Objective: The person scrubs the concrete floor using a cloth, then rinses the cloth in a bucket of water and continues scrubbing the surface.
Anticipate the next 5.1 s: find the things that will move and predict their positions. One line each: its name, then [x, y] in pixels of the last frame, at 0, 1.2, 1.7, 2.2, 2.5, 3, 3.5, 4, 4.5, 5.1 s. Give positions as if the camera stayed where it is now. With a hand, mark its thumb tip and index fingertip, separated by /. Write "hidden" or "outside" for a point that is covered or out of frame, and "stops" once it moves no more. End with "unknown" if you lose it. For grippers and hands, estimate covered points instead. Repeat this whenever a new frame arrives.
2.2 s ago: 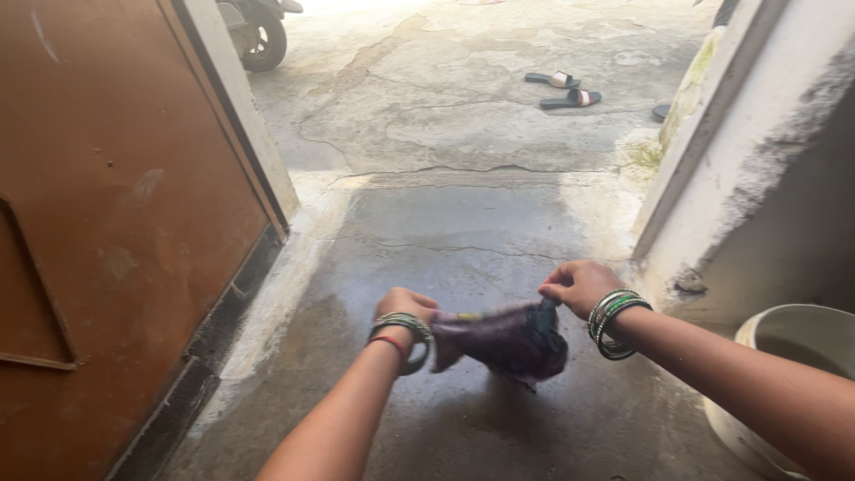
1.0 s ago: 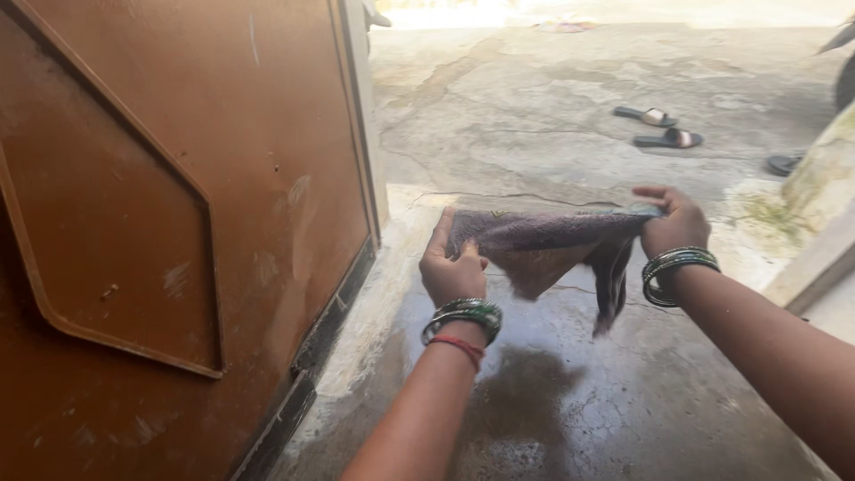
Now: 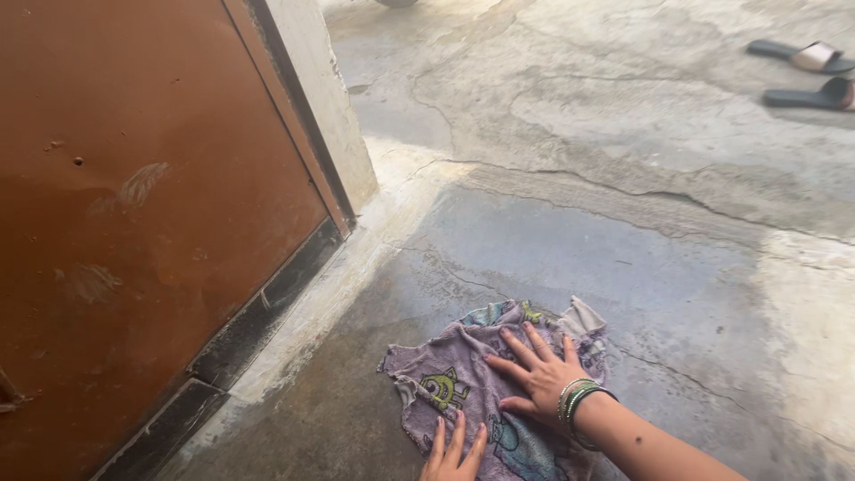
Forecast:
purple patterned cloth: [497, 390] [682, 372] [650, 362] [446, 274] [434, 276] [468, 216] [514, 217] [676, 255] [586, 256] [497, 212]
left hand: [484, 460]/[484, 427] [631, 417]/[649, 367] [577, 394]/[588, 333] [391, 299]/[408, 260] [395, 339]/[394, 297] [438, 256]/[426, 243] [504, 213]/[500, 199] [654, 285]/[661, 261] [526, 270]/[531, 250] [460, 203]/[463, 185]
right hand: [499, 408]/[490, 356] [701, 404]/[715, 362] [637, 396]/[665, 359] [415, 323]/[429, 285] [408, 331]/[424, 289] [433, 255]/[442, 216] [514, 203]/[512, 191] [708, 260]/[716, 242] [581, 274]/[603, 249] [472, 197]/[493, 172]

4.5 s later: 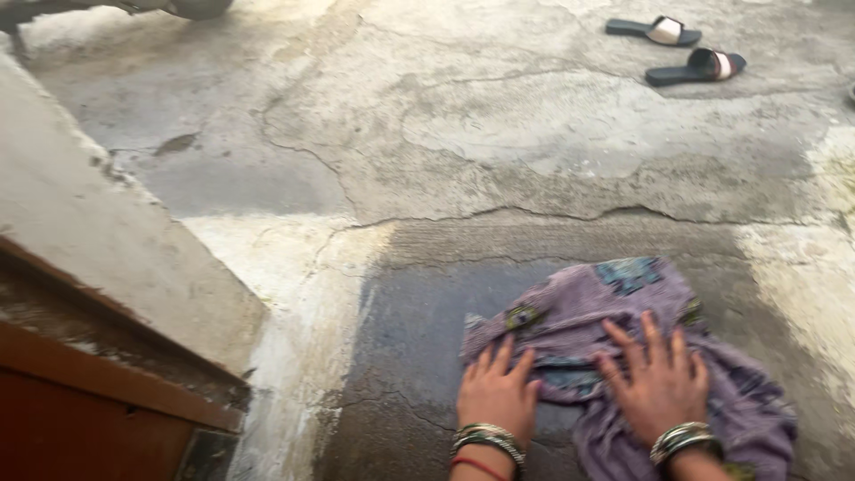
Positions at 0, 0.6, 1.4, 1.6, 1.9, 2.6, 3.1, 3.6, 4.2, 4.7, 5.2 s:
purple patterned cloth: [625, 361] [471, 311] [461, 358] [465, 416] [454, 436] [679, 370] [669, 335] [540, 312] [444, 388] [495, 397] outside
left hand: [538, 385]/[528, 349] [403, 297]/[398, 268] [403, 370]/[389, 332] [394, 441]/[379, 394] [389, 455]/[368, 411] [650, 384]/[634, 334] [644, 356]/[626, 310] [471, 334]/[459, 297] outside/[363, 440] outside/[447, 425] outside
right hand: [601, 363]/[612, 320] [417, 286]/[432, 242] [425, 366]/[416, 325] [417, 438]/[407, 388] [411, 451]/[398, 401] [715, 371]/[713, 326] [653, 275]/[662, 246] [478, 282]/[493, 246] [363, 454]/[362, 397] [486, 406]/[490, 348] outside

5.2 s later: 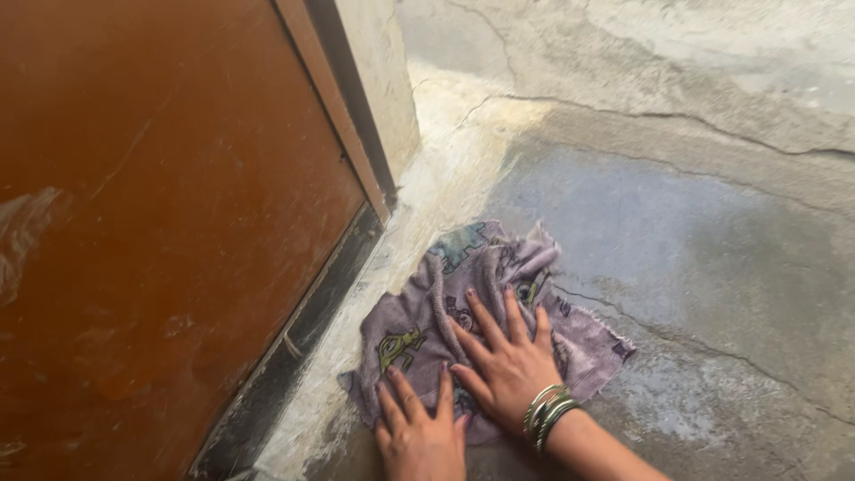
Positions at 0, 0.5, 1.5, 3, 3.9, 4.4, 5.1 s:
purple patterned cloth: [478, 327] [521, 227] [545, 235] [537, 269] [563, 259] [585, 291] [578, 281]
left hand: [468, 416]/[443, 358] [517, 272]/[501, 236] [535, 281]/[528, 240] [561, 322]/[505, 274] [554, 320]/[512, 272] stops
right hand: [456, 367]/[453, 316] [509, 235]/[502, 199] [536, 247]/[525, 215] [517, 246]/[506, 219] [537, 224]/[559, 189] [591, 315]/[597, 268] [598, 294]/[596, 246]

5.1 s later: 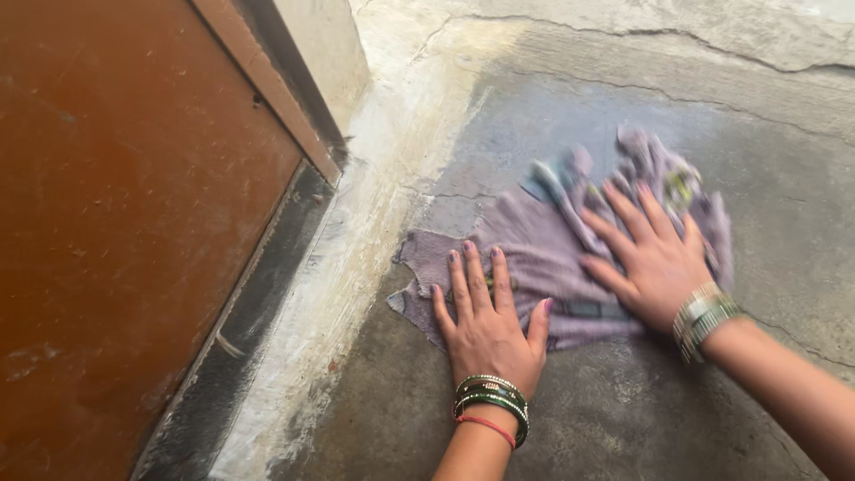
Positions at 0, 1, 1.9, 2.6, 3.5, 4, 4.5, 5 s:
purple patterned cloth: [568, 254] [581, 261] [488, 206] [602, 282] [691, 289] [780, 325] [558, 272] [522, 275]
left hand: [545, 301]/[493, 247] [539, 296]/[496, 245] [527, 294]/[502, 259] [534, 305]/[510, 255] [607, 381]/[610, 330] [720, 386]/[714, 338] [482, 323]/[480, 269] [470, 300]/[476, 249]
right hand: [589, 267]/[587, 211] [595, 277]/[597, 223] [449, 197]/[433, 160] [588, 269]/[624, 241] [730, 250]/[752, 212] outside [548, 255]/[585, 208] [493, 270]/[511, 233]

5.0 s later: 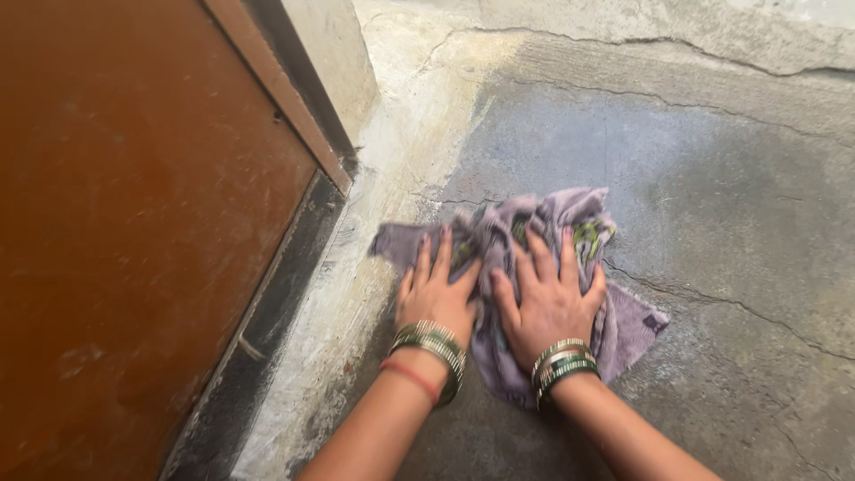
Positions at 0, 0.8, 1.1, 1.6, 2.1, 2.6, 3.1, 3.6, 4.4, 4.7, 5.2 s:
purple patterned cloth: [528, 281] [521, 295] [446, 380] [576, 384] [689, 411] outside outside outside outside [673, 453] outside
left hand: [477, 306]/[481, 255] [454, 329]/[464, 277] [388, 435]/[385, 361] [503, 447]/[509, 379] [584, 405]/[610, 348] outside/[685, 466] outside outside/[790, 441] outside [559, 388]/[595, 352] outside
right hand: [498, 276]/[515, 239] [489, 309]/[507, 265] [403, 392]/[427, 335] [575, 396]/[578, 341] [677, 422]/[723, 382] outside outside outside outside [614, 462]/[677, 418] outside

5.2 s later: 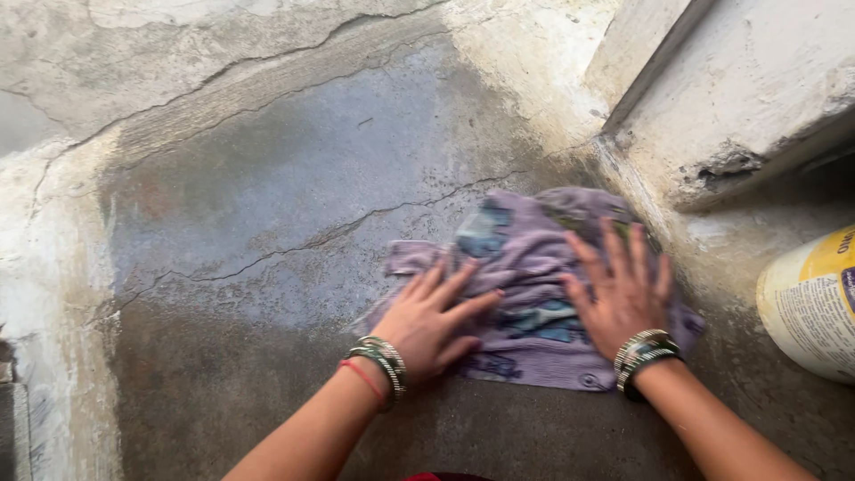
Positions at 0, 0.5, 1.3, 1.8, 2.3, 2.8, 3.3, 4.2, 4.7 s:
purple patterned cloth: [541, 287] [469, 312] [466, 345] [430, 352] [504, 343] [490, 316] [578, 325] [455, 351] [499, 322]
left hand: [480, 342]/[499, 291] [403, 341]/[410, 295] [404, 375]/[409, 312] [392, 413]/[391, 332] [419, 398]/[410, 306] [427, 390]/[435, 307] [490, 368]/[521, 329] [368, 352]/[389, 317] [439, 397]/[460, 341]
right hand: [565, 277]/[575, 230] [409, 343]/[449, 286] [434, 391]/[454, 336] [444, 388]/[443, 331] [489, 353]/[511, 304] [481, 316]/[477, 267] [574, 325]/[589, 275] [426, 390]/[447, 344] [526, 325]/[530, 275]

